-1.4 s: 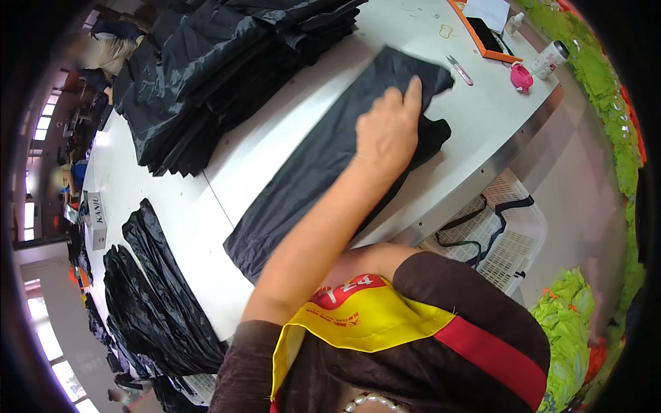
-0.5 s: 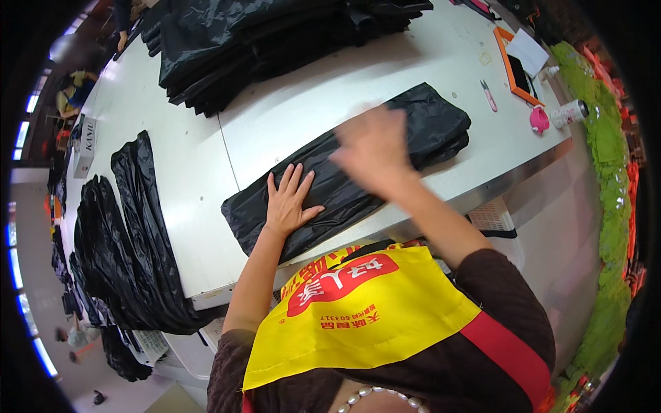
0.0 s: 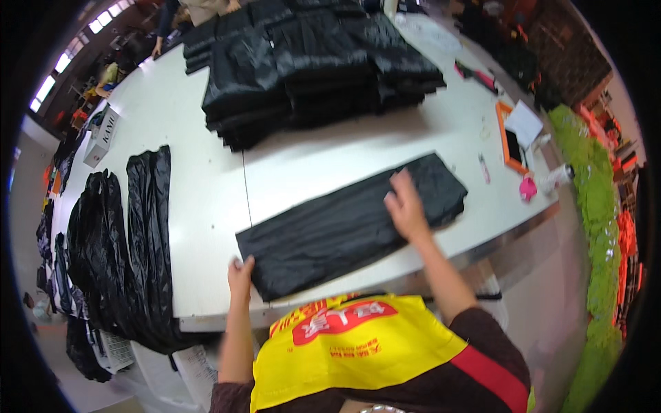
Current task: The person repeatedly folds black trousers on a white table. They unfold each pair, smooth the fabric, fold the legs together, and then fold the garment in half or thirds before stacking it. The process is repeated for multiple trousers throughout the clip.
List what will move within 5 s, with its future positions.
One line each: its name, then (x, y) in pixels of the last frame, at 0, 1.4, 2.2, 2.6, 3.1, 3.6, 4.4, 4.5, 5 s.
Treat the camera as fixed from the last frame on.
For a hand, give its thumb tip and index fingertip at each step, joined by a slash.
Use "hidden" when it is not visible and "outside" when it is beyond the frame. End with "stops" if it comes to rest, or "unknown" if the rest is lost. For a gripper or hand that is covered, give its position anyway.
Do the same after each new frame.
black trousers: (349, 227) (372, 212) (205, 201) (200, 141) (196, 151) stops
black trousers: (151, 237) (151, 237) (151, 237) (151, 237) (151, 237) (203, 268) (269, 367) (278, 376) (289, 411)
left hand: (248, 257)/(238, 254) (384, 237)/(367, 209) (237, 238)/(220, 207) (216, 171)/(213, 145) (167, 188)/(145, 188) (218, 275)/(204, 272) (246, 377)/(237, 377) (263, 389)/(248, 388) (236, 388)/(218, 381)
right hand: (388, 197)/(396, 178) (398, 247)/(402, 254) (270, 240)/(266, 219) (282, 241)/(275, 226) (289, 237)/(281, 227) (283, 233)/(276, 217) (299, 332)/(285, 309) (305, 336)/(297, 318) (327, 383)/(326, 384)

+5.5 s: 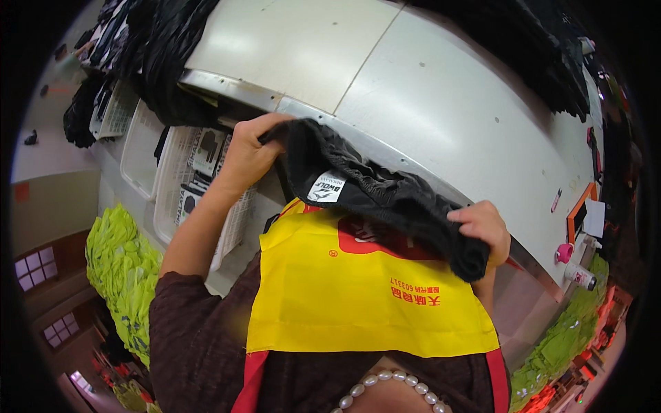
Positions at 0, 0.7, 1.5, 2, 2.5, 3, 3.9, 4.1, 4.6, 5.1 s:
black trousers: (372, 194) (498, 148) (498, 133) (499, 136) (503, 136) (521, 129) (284, 174) (228, 201) (165, 204) (170, 178)
pink thread snips: (556, 201) (557, 197) (526, 132) (499, 137) (503, 135) (546, 200) hidden hidden hidden hidden
left hand: (290, 140)/(295, 128) (427, 112)/(436, 101) (444, 125)/(458, 107) (445, 133)/(462, 118) (445, 134)/(462, 118) (442, 138)/(478, 121) (205, 184)/(171, 186) (181, 214)/(165, 209) (123, 185)/(113, 171) (102, 208)/(104, 181)
right hand: (452, 230)/(463, 228) (553, 197)/(559, 204) (546, 142)/(535, 149) (512, 142)/(519, 166) (516, 139)/(519, 162) (544, 201)/(547, 211) (443, 159)/(456, 152) (400, 145)/(411, 132) (339, 104)/(329, 74) (323, 23)/outside

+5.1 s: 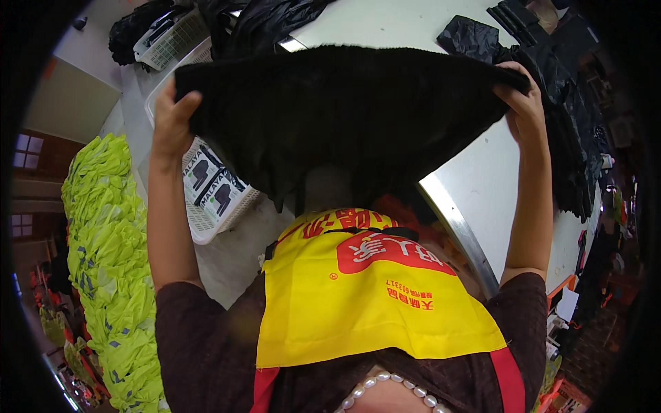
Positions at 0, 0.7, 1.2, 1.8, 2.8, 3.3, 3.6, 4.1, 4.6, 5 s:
black trousers: (346, 114) (382, 115) (338, 77) (415, 78) (413, 78) (368, 53) outside (499, 109) (474, 149) (475, 145)
left hand: (189, 94)/(198, 73) (359, 21)/(386, 28) (280, 130)/(286, 145) (328, 130)/(359, 139) (242, 130)/(255, 125) (237, 61)/(245, 53) unknown
right hand: (494, 92)/(491, 66) (393, 61)/(388, 37) (385, 26)/(382, 0) (506, 44)/(503, 11) (583, 67)/(581, 54) unknown

